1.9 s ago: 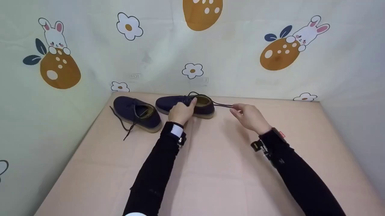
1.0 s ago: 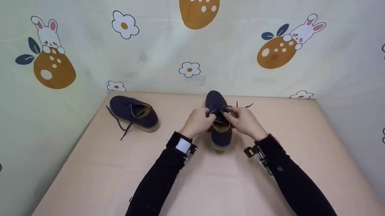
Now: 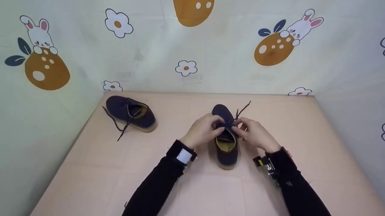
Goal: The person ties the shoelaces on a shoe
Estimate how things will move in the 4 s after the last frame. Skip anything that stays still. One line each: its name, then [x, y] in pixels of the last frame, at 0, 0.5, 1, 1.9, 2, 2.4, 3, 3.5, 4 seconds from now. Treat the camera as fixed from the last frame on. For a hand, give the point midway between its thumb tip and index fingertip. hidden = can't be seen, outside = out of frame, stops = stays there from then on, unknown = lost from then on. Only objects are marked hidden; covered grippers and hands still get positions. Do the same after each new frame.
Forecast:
left hand: [222, 128] [222, 127] [208, 108] [184, 97] [185, 97] [211, 84] [217, 97] [214, 115] [218, 119]
right hand: [230, 130] [231, 121] [246, 112] [257, 107] [260, 106] [269, 104] [265, 109] [221, 94] [232, 122]

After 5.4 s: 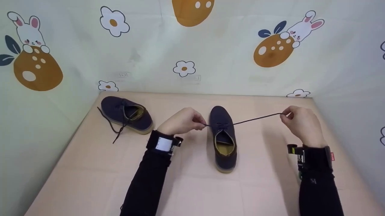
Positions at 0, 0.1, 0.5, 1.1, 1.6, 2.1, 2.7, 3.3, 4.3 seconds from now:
left hand: [202, 129] [200, 129] [212, 126] [218, 124] [217, 124] [217, 125] [215, 125] [209, 126] [194, 127]
right hand: [281, 118] [281, 119] [266, 120] [239, 119] [229, 127] [233, 126] [235, 128] [259, 127] [248, 132]

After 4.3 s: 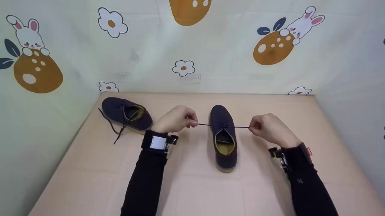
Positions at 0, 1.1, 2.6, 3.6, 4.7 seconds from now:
left hand: [194, 127] [208, 102] [216, 119] [215, 122] [207, 130]
right hand: [248, 131] [250, 133] [255, 122] [218, 110] [222, 120]

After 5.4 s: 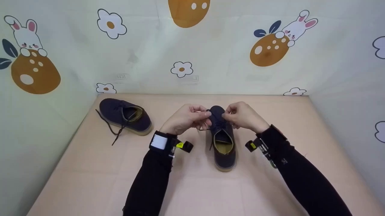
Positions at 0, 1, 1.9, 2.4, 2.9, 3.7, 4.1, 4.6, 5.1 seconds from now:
left hand: [208, 118] [208, 109] [210, 122] [213, 121] [209, 120] [216, 131] [218, 123] [213, 127] [210, 127]
right hand: [222, 120] [223, 119] [223, 121] [223, 121] [224, 122] [224, 121] [220, 127] [217, 136] [224, 125]

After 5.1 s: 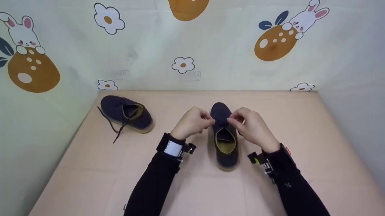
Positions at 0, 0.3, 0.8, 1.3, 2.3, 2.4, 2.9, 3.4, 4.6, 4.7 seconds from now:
left hand: [212, 125] [213, 124] [216, 120] [218, 121] [217, 124] [218, 125] [217, 120] [221, 122] [213, 123] [211, 122]
right hand: [226, 123] [222, 122] [219, 125] [220, 128] [229, 126] [230, 125] [229, 123] [224, 124] [227, 124] [230, 122]

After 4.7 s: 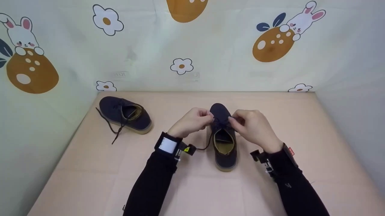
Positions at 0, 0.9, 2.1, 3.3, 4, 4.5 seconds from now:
left hand: [210, 123] [207, 124] [201, 129] [192, 122] [192, 124] [190, 127]
right hand: [228, 123] [234, 125] [239, 129] [243, 128] [244, 125] [243, 131]

